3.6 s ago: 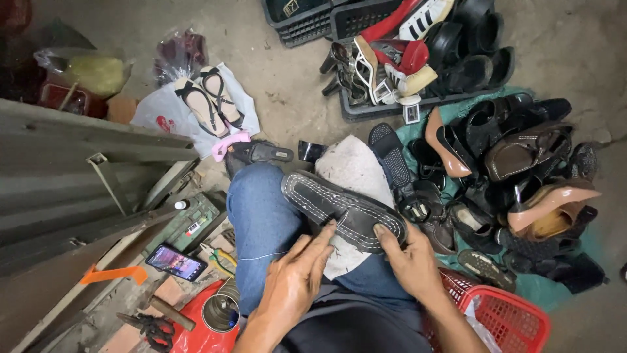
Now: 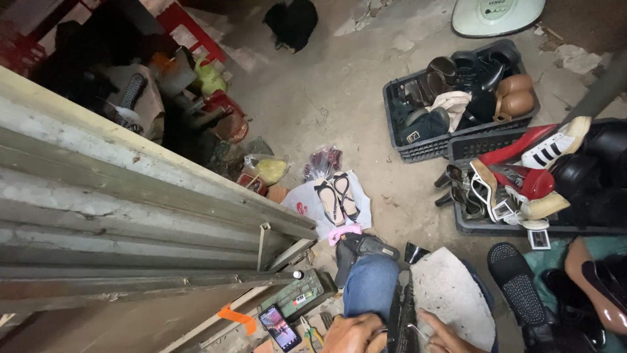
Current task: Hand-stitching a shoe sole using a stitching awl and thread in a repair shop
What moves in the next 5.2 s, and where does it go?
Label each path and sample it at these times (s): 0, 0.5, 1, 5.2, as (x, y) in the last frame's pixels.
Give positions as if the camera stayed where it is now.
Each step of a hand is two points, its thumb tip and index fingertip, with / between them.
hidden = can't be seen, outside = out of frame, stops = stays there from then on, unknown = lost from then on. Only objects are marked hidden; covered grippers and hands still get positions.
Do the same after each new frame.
stitching awl: (380, 333) (333, 339) (391, 339) hidden
white thread: hidden (365, 327) (398, 317) hidden
left hand: (393, 332)/(380, 337) (350, 339)/(337, 334) (410, 333)/(413, 328) unknown

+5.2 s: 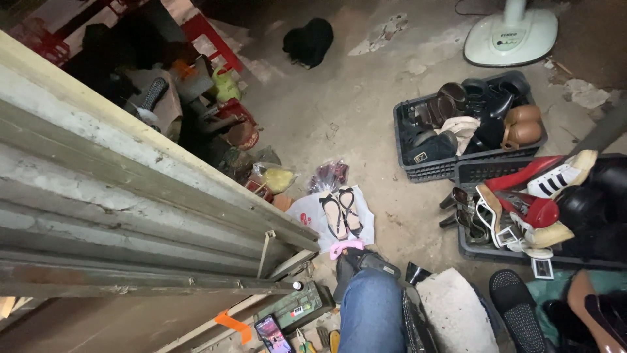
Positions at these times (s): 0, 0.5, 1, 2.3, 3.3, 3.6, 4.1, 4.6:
black sandal sole with white stitching: hidden hidden (434, 333) (446, 340) (429, 338) (415, 339) (409, 340) (411, 342)
white thread: hidden hidden hidden (372, 348) hidden hidden hidden (423, 347)

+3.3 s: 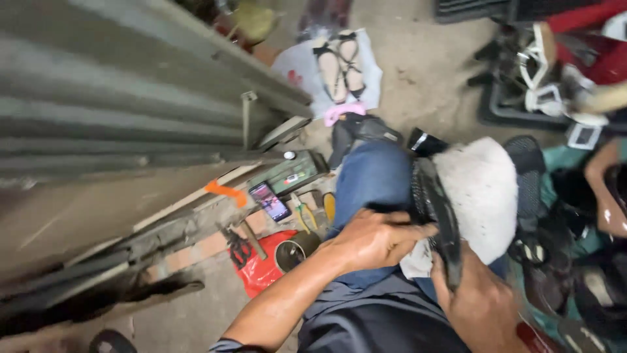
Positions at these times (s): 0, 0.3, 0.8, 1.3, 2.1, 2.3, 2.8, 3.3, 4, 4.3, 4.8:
black sandal sole with white stitching: (438, 218) (423, 221) (419, 224) (419, 225) (419, 225) (413, 226) (432, 225) (448, 223) (448, 222) (446, 221) (443, 223)
stitching awl: hidden hidden hidden hidden (343, 242) (372, 247) (396, 254) (419, 229) (271, 245) (258, 232) hidden
white thread: hidden hidden hidden (435, 234) (379, 234) (387, 243) (417, 242) (438, 245) (360, 231) (366, 228) (362, 238)
left hand: (408, 236)/(434, 228) (387, 243)/(404, 232) (408, 235)/(396, 239) (407, 244)/(399, 239) (366, 255)/(339, 250) (390, 256)/(370, 256) (411, 257)/(401, 264) (432, 232)/(433, 221) (292, 247)/(292, 245) (264, 236)/(259, 224) (420, 271)/(445, 249)
right hand: (432, 263)/(459, 240) (492, 247)/(496, 239) (469, 274)/(451, 275) (440, 253)/(438, 226) (454, 270)/(437, 259) (476, 300)/(457, 308) (424, 279)/(470, 233) (464, 278)/(495, 298) (462, 278)/(492, 289) (463, 274)/(493, 287) (457, 286)/(480, 284)

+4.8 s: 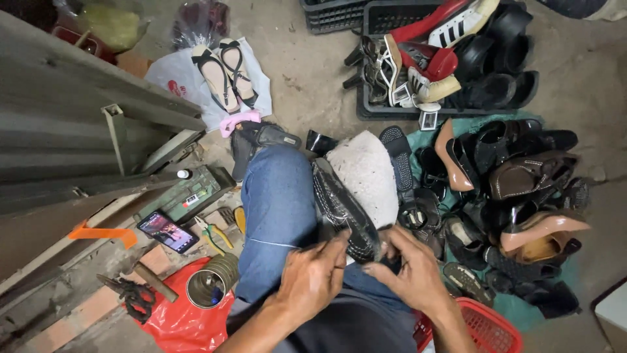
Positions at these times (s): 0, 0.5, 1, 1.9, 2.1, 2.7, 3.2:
white thread: (274, 243) (277, 243) (276, 242) (343, 214) (346, 211) (272, 243) (257, 241)
left hand: (333, 259)/(350, 232) (333, 263)/(350, 231) (333, 261)/(352, 229) (328, 241)/(335, 208) (326, 238)/(333, 214) (332, 250)/(351, 222) (326, 247)/(348, 222)
right hand: (366, 263)/(383, 254) (386, 233)/(398, 208) (415, 247)/(403, 252) (395, 243)/(400, 253) (401, 237)/(407, 253) (400, 236)/(400, 250) (369, 239)/(369, 230)

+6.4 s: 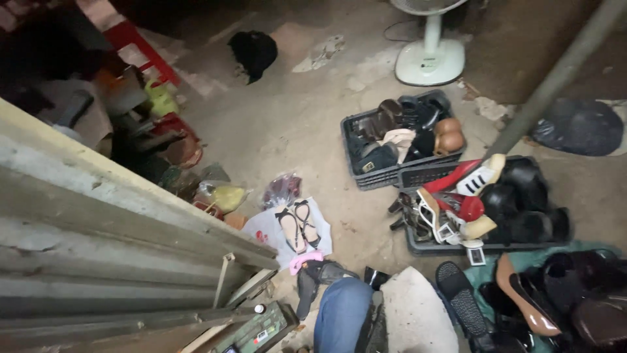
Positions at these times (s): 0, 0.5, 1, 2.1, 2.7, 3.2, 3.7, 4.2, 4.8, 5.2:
black sandal sole with white stitching: hidden hidden (407, 342) (418, 343) (417, 342) (407, 342) (393, 347) (390, 347) (410, 342) (414, 343)

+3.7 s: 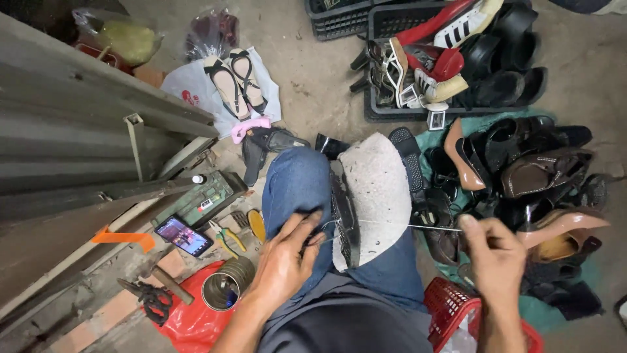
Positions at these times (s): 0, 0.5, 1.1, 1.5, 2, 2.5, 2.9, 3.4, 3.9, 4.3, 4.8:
black sandal sole with white stitching: (344, 216) (341, 216) (361, 209) (365, 210) (371, 205) (370, 205) (370, 204) (359, 212) (345, 207) (342, 212) (338, 212)
stitching awl: (312, 238) (326, 247) (352, 260) (361, 259) (348, 225) (368, 225) (367, 225) (343, 221) (325, 218) hidden hidden
white thread: (411, 226) (287, 241) (291, 242) (292, 242) (290, 242) (290, 242) (290, 242) (337, 238) (391, 234) (356, 226) (367, 218)
left hand: (317, 241)/(321, 212) (332, 257)/(342, 233) (360, 257)/(369, 226) (362, 257)/(376, 225) (348, 247)/(361, 222) (358, 250)/(373, 226) (354, 251)/(373, 226) (339, 241)/(362, 223) (329, 236)/(341, 220) (322, 244)/(331, 236) (325, 235)/(322, 245)
right hand: (457, 223)/(460, 243) (359, 233)/(360, 214) (384, 259)/(403, 255) (393, 258)/(419, 273) (401, 234)/(403, 248) (401, 232)/(402, 247) (398, 234)/(399, 242) (369, 248)/(386, 231) (412, 232)/(409, 234) (372, 237)/(371, 229) (406, 228)/(399, 225)

